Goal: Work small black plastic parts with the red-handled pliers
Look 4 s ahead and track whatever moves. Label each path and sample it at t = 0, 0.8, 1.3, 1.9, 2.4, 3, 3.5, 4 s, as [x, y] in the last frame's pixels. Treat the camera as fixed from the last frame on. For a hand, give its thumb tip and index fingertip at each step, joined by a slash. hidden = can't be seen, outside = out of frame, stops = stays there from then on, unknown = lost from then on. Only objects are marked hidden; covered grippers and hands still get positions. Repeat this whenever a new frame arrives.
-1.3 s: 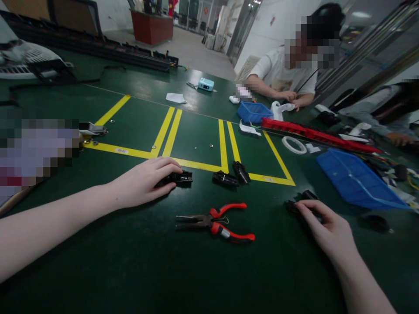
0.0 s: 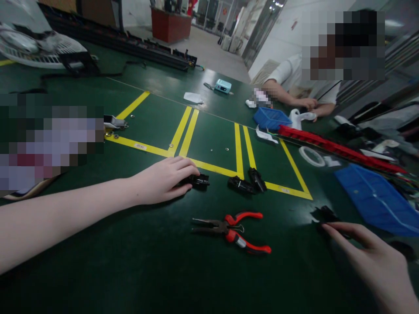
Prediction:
red-handled needle-nose pliers: [230, 229] [230, 223] [221, 211] [227, 208] [226, 207] [228, 206] [233, 202] [236, 207]
left hand: [190, 185]/[199, 177] [192, 187]/[204, 171] [191, 183]/[202, 166] [189, 190]/[206, 177] [189, 191]/[204, 177] [191, 193]/[202, 178] [191, 194]/[200, 182] [192, 198]/[200, 185]
right hand: [323, 229]/[327, 227] [242, 245]/[244, 205] [230, 229]/[239, 202] [233, 224]/[243, 197] [233, 223]/[243, 198] [235, 223]/[245, 196] [242, 217]/[244, 198] [247, 222]/[244, 202]

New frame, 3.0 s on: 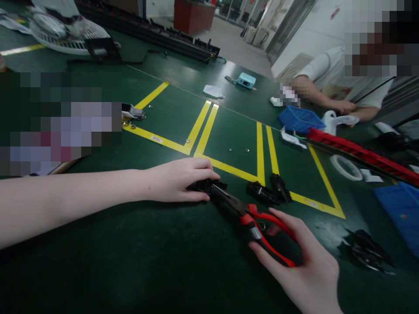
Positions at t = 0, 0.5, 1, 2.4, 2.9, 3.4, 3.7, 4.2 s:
red-handled needle-nose pliers: [251, 217] [256, 214] [261, 221] hidden hidden [257, 232] [257, 231] hidden
black plastic part with metal insert: [209, 186] [210, 188] [212, 191] [211, 204] [212, 203] [210, 195] stops
left hand: [206, 196]/[219, 180] [206, 197]/[216, 185] [209, 203]/[219, 189] [213, 219]/[220, 207] [213, 218]/[214, 206] [213, 208]/[214, 199] [211, 206]/[213, 197] [209, 202]/[212, 195]
right hand: [254, 236]/[268, 208] [263, 231]/[266, 209] [270, 238]/[267, 213] unknown

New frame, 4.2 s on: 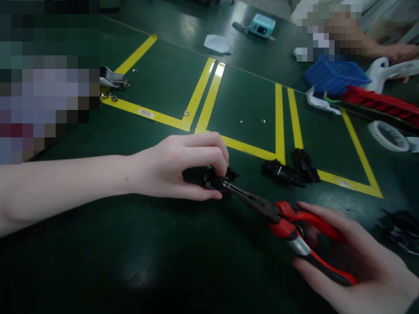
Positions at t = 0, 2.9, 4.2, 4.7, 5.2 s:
left hand: [216, 189]/[220, 180] [214, 193]/[233, 173] [218, 192]/[234, 170] [218, 193]/[234, 172] [218, 194]/[237, 174]

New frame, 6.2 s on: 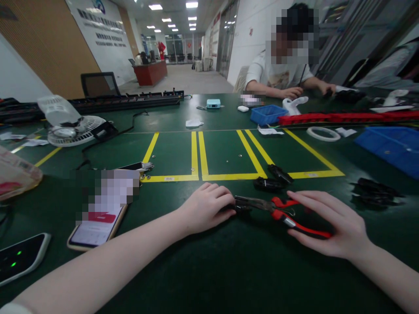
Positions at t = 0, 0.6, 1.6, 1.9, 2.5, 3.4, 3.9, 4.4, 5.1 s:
red-handled needle-nose pliers: [278, 208] [275, 214] [275, 198] [269, 199] [276, 193] [296, 213] [302, 220] [309, 229] [304, 239]
black plastic part with metal insert: [234, 205] [233, 205] [234, 207] [235, 208] [231, 210] stops
left hand: [233, 212]/[234, 205] [232, 207]/[233, 205] [233, 211]/[233, 207] [234, 211]/[238, 201] [237, 220]/[238, 201] [238, 224]/[237, 202] [237, 224]/[238, 203] [236, 222]/[238, 202] [238, 224]/[240, 196]
right hand: [290, 220]/[290, 193] [287, 223]/[292, 198] [287, 215]/[292, 186] [283, 213]/[285, 185] [288, 203]/[305, 172] [311, 209]/[329, 210] unknown

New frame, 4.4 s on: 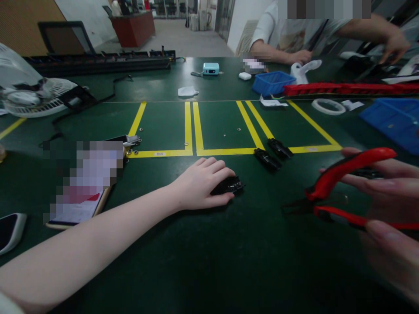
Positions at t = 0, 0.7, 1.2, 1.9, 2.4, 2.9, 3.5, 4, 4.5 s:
red-handled needle-nose pliers: [318, 201] [309, 212] [296, 236] [289, 233] [274, 200] [272, 184] [266, 192] [266, 195] [268, 198]
black plastic part with metal insert: [227, 186] [226, 187] [228, 188] [228, 188] [222, 186] [212, 182] [214, 189] [213, 194] [216, 198]
left hand: [232, 196]/[235, 177] [235, 198]/[238, 170] [304, 302]/[306, 201] [299, 291]/[305, 200] [230, 201]/[233, 163] [217, 191]/[222, 163] [217, 196]/[221, 182] [226, 204]/[223, 186] [231, 212]/[224, 190]
right hand: [355, 197]/[380, 159] [319, 206]/[304, 202] [321, 233]/[303, 225] [286, 291]/[328, 208] [289, 228]/[307, 171] [307, 202]/[292, 169] [308, 204]/[280, 172] [304, 199]/[280, 175] [304, 192]/[280, 180]

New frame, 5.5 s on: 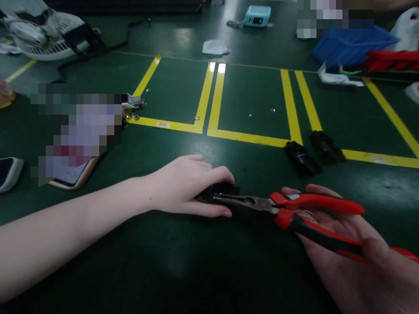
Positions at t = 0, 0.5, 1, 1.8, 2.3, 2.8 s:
right hand: [357, 223]/[312, 192] [362, 215]/[316, 193] [369, 217]/[321, 192] [362, 217]/[320, 190] [360, 219]/[317, 190] [369, 218]/[334, 203]

